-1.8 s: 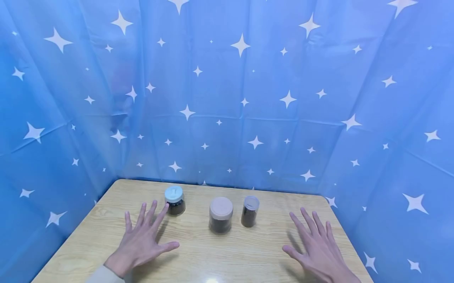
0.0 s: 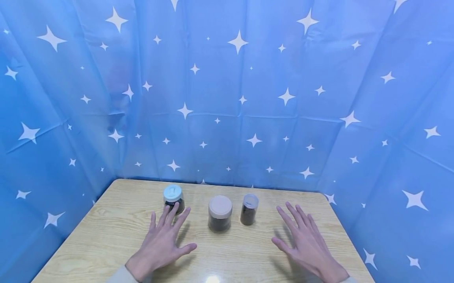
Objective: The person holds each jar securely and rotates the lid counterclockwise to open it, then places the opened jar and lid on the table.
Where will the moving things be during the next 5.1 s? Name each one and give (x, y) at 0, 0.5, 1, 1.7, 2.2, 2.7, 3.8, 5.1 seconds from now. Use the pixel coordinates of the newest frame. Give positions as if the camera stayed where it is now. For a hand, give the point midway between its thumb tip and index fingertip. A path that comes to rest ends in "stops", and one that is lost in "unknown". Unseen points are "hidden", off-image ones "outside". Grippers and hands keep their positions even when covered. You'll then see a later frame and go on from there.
left hand: (198, 226) (200, 225) (202, 223) (207, 219) (212, 217) (215, 216) (224, 214) (228, 217)
right hand: (281, 225) (280, 224) (278, 224) (271, 222) (269, 221) (264, 216) (251, 211) (237, 208)

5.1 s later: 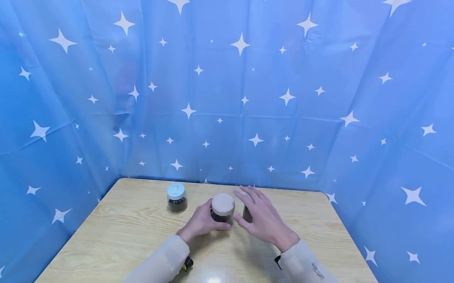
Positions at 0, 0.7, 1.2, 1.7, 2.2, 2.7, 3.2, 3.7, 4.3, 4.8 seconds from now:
pale pink jar lid: (223, 204) (223, 204) (223, 205) (223, 205) (226, 200) (228, 200) (229, 201) (231, 201) stops
left hand: (230, 214) (231, 214) (231, 215) (231, 214) (232, 211) (236, 211) (238, 212) (239, 211) (241, 210) (243, 209)
right hand: (240, 205) (232, 201) (227, 200) stops

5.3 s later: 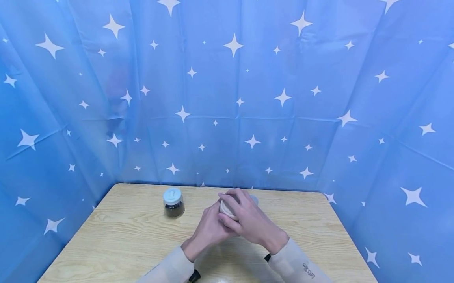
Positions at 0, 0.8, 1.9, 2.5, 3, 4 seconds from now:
pale pink jar lid: (231, 207) (232, 210) (234, 219) (232, 220) (232, 222) (230, 217)
left hand: (243, 214) (245, 220) (250, 227) (246, 226) (244, 229) (243, 224)
right hand: (224, 206) (226, 211) (229, 221) (225, 222) (224, 222) (227, 215)

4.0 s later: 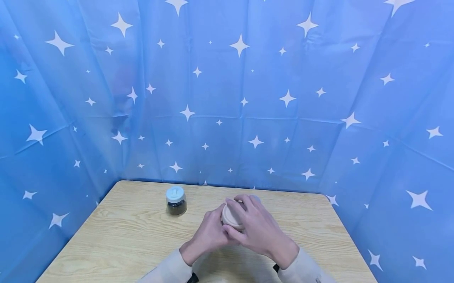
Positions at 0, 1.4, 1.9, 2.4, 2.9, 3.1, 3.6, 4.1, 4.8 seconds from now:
right hand: (230, 214) (233, 221) (235, 223) (235, 223) (233, 223) (233, 223) (232, 221) (231, 220) (229, 219)

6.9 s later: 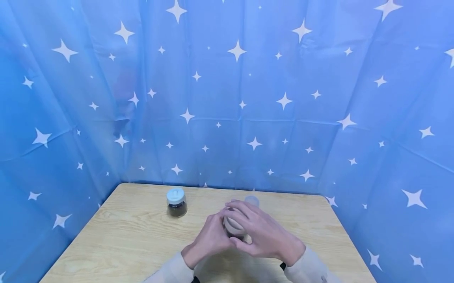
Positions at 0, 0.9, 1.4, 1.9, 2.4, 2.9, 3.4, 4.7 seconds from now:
pale pink jar lid: (236, 223) (232, 216) stops
left hand: (248, 227) (241, 222) stops
right hand: (231, 227) (228, 215) (227, 215) (226, 215) (226, 215) (226, 215) (228, 218) (226, 213)

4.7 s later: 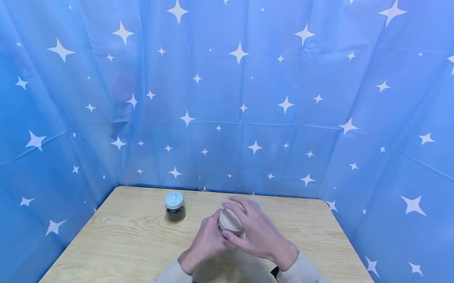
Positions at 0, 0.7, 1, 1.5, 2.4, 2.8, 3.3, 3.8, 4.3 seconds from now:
left hand: (241, 228) (234, 223) (234, 223) (234, 223) (239, 226) stops

